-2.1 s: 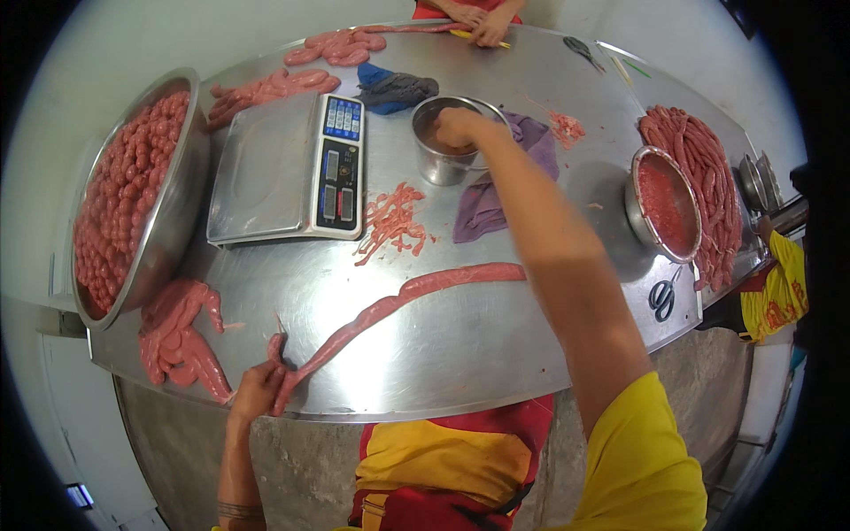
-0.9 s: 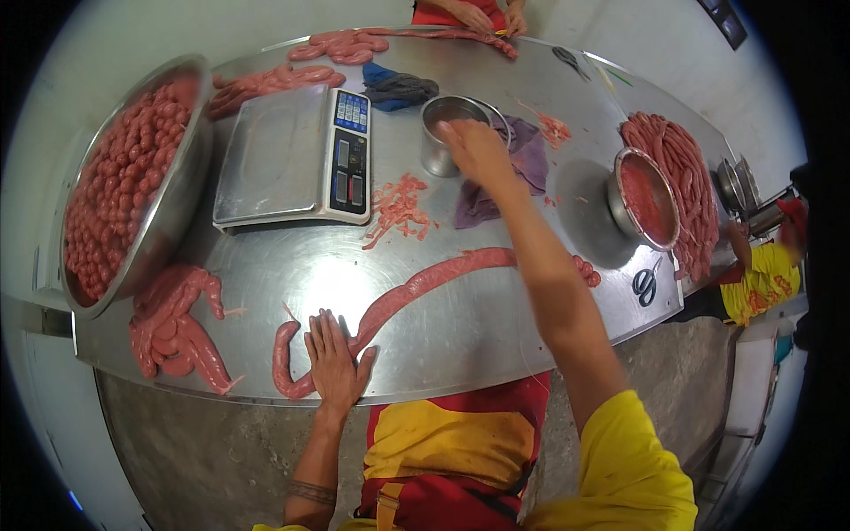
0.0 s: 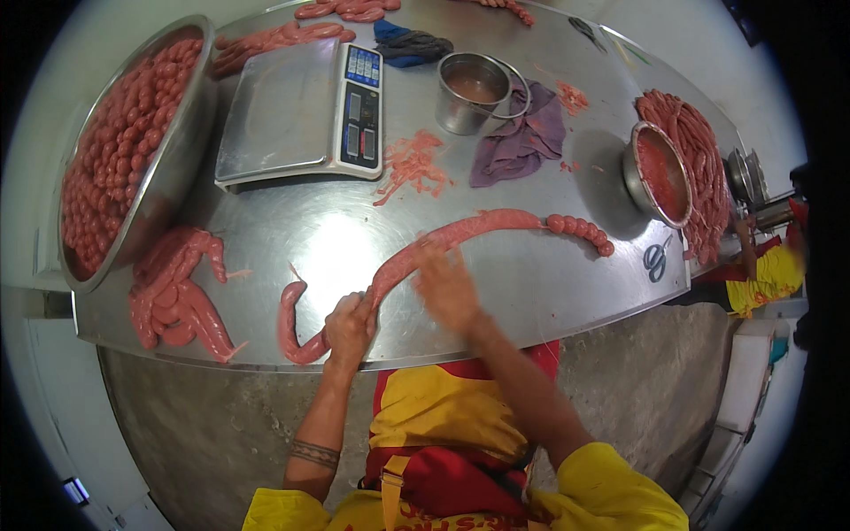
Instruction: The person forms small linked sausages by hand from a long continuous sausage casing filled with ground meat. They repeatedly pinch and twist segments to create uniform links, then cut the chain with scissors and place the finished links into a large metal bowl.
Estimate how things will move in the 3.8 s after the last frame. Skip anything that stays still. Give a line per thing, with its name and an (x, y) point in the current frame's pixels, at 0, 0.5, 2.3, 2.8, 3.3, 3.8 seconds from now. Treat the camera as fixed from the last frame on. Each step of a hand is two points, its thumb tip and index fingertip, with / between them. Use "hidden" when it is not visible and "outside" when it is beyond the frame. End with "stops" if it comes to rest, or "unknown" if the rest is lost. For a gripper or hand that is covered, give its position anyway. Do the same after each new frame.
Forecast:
long pink sausage with round links: (438, 240) (439, 241) (476, 247) (476, 237) (486, 236) (492, 249)
left hand: (371, 306)/(372, 293) (371, 299)/(367, 289) (514, 282)/(532, 263) (515, 251)/(532, 245) (498, 243)/(496, 219) (483, 263)/(501, 256)
right hand: (419, 287)/(417, 253) (353, 296)/(348, 256) (633, 322)/(632, 316) (655, 441)/(667, 431) (470, 278)/(480, 242) (611, 452)/(612, 448)

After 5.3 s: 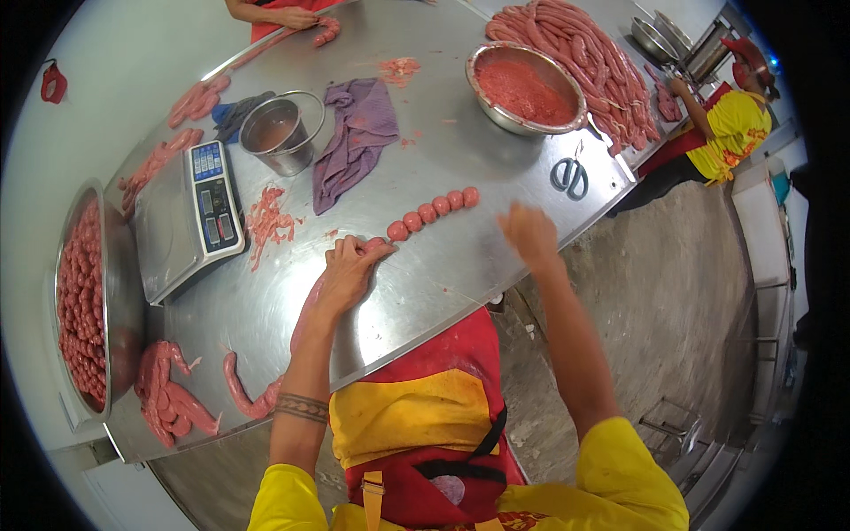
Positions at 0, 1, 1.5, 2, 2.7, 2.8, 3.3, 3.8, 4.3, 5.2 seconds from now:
long pink sausage with round links: (372, 247) (360, 257) (365, 243) (355, 260) (362, 264) (357, 267) (341, 280) (350, 284) (335, 290) (341, 297)
thin white string: hidden (544, 285) (546, 347) (511, 247) hidden hidden hidden hidden hidden hidden
left hand: (370, 262)/(389, 249) (365, 281)/(383, 255) (378, 256)/(380, 248) (357, 274)/(355, 234) (360, 283)/(371, 274) (356, 284)/(371, 276) (343, 286)/(326, 265) (345, 304)/(359, 290) (333, 300)/(323, 285) (324, 325)/(312, 300)
right hand: (497, 220)/(511, 215) (653, 302)/(662, 275) (607, 401)/(605, 390) (603, 230)/(599, 229) (622, 424)/(619, 419) (635, 390)/(634, 389) (344, 322)/(337, 292) (639, 377)/(643, 354) (358, 377)/(339, 332) (451, 221)/(460, 201)

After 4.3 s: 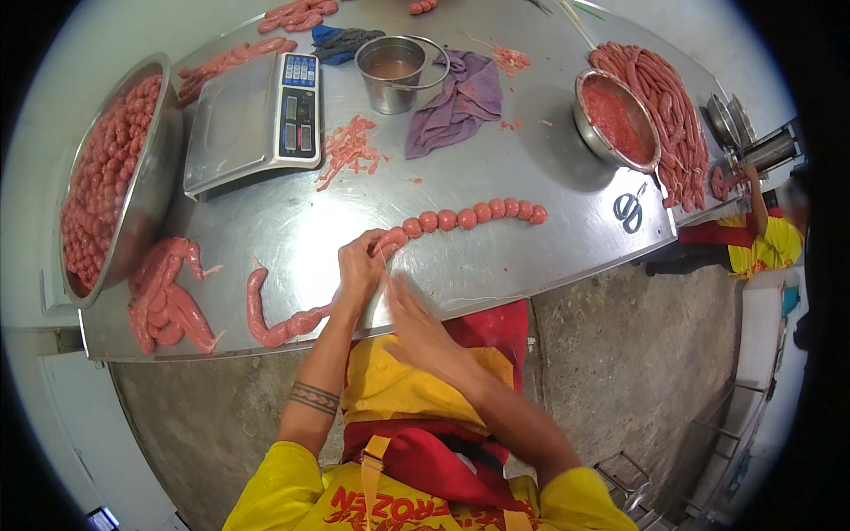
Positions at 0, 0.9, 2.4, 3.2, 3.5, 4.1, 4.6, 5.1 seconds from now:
long pink sausage with round links: (396, 238) (398, 246) (387, 226) (407, 205) (408, 206) (388, 210) (393, 220) (370, 223)
thin white string: hidden hidden hidden (565, 360) hidden hidden hidden (501, 323)
left hand: (391, 246)/(384, 229) (375, 268)/(377, 239) (313, 301)/(299, 293) (387, 228)/(401, 221) (386, 240)/(402, 209) (375, 233)/(365, 222) (361, 261)/(361, 221) (355, 246)/(344, 237)
right hand: (393, 331)/(393, 279) (519, 211)/(530, 196) (417, 279)/(406, 264) (593, 420)/(587, 419) (659, 292)/(665, 270) (563, 373)/(553, 362) (633, 266)/(634, 247) (516, 380)/(509, 360)

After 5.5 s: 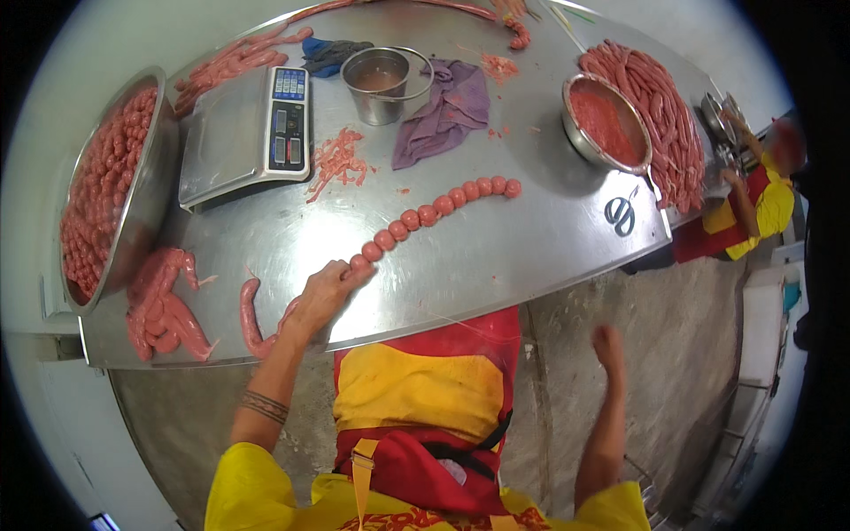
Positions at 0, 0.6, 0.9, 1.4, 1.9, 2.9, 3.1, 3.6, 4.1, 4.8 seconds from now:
long pink sausage with round links: (373, 251) (355, 214) (359, 221) (358, 225) (370, 212) (369, 223) (351, 230) (367, 237) (370, 235) (381, 231)
thin white string: (514, 345) (538, 365) (517, 346) (463, 301) (535, 369) (494, 354) (486, 351) hidden hidden hidden
left hand: (357, 285)/(366, 268) (326, 240)/(320, 246) (331, 259)/(326, 263) (324, 254)/(322, 256) (325, 247)/(321, 251) (322, 265)/(322, 266) (319, 257)/(317, 261) (322, 281)/(316, 267) (331, 272)/(323, 244) (323, 262)/(315, 255)
right hand: (591, 334)/(595, 327) (592, 393)/(588, 384) (650, 308)/(655, 280) (436, 396)/(416, 359) (609, 429)/(604, 425) (320, 268)/(325, 251) (532, 390)/(525, 371) (634, 267)/(635, 252) (440, 402)/(433, 364) (478, 217)/(487, 200)

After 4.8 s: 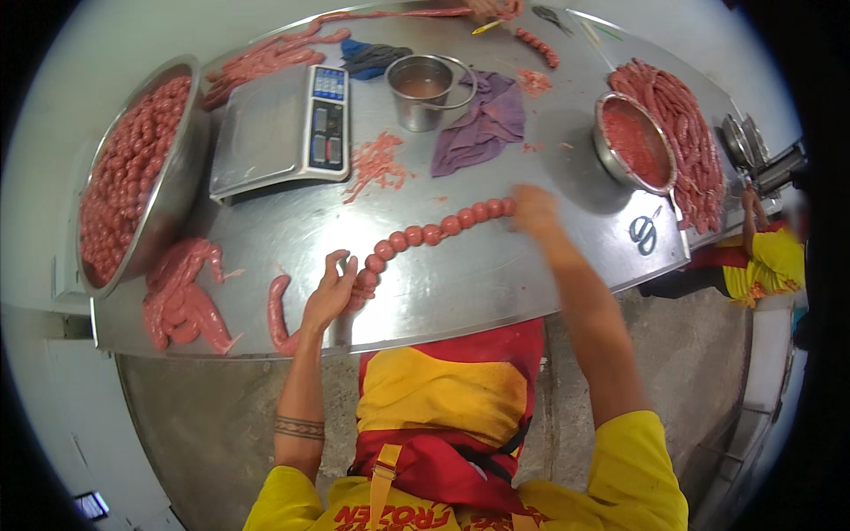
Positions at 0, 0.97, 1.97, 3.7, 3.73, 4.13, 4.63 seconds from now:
long pink sausage with round links: (414, 236) (413, 238) (416, 237) (354, 153) (311, 141) hidden hidden
short smooth pink sausage: hidden hidden hidden (224, 424) (224, 424) (224, 424) (468, 377)
dark-handled scissors: (645, 231) (645, 231) (643, 230) (652, 211) stops
thin white string: hidden hidden (541, 323) (541, 323) (541, 323) (541, 323) (523, 315)
left hand: (357, 263)/(347, 255) (347, 256)/(350, 259) (361, 286)/(348, 266) (353, 162)/(353, 138) (297, 124)/(295, 100) (282, 279)/(275, 257) (448, 298)/(439, 291)
right hand: (508, 228)/(517, 212) (529, 221)/(532, 198) (646, 236)/(653, 244) (586, 238)/(585, 240) (567, 240)/(567, 240) (342, 306)/(343, 280) (545, 281)/(540, 262)

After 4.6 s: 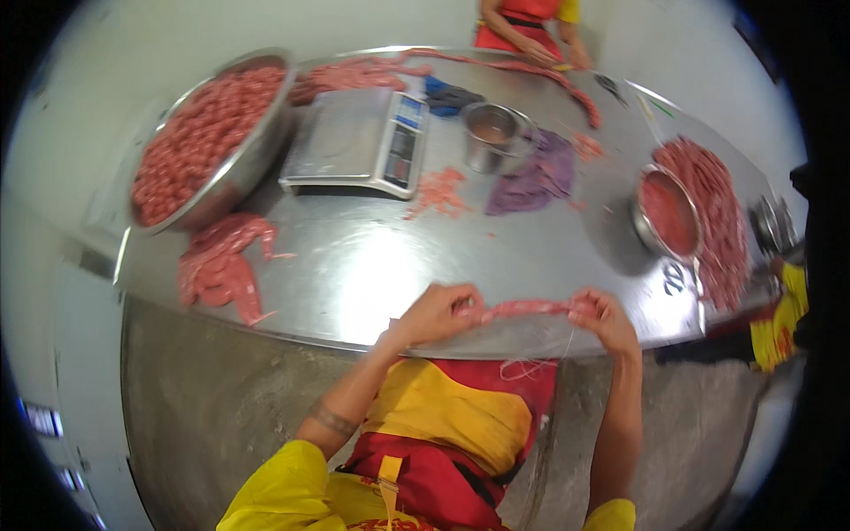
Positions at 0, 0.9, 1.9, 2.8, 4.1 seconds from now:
short smooth pink sausage: (518, 308) (537, 258) (405, 250) (504, 263) (508, 253)
left hand: (480, 320)/(472, 313) (442, 244)/(449, 263) (415, 339)/(402, 337) (384, 291)/(379, 293) (417, 311)/(417, 293)
right hand: (568, 321)/(567, 304) (574, 305)/(584, 284) (523, 161)/(528, 155) (567, 289)/(566, 274) (443, 287)/(451, 254)

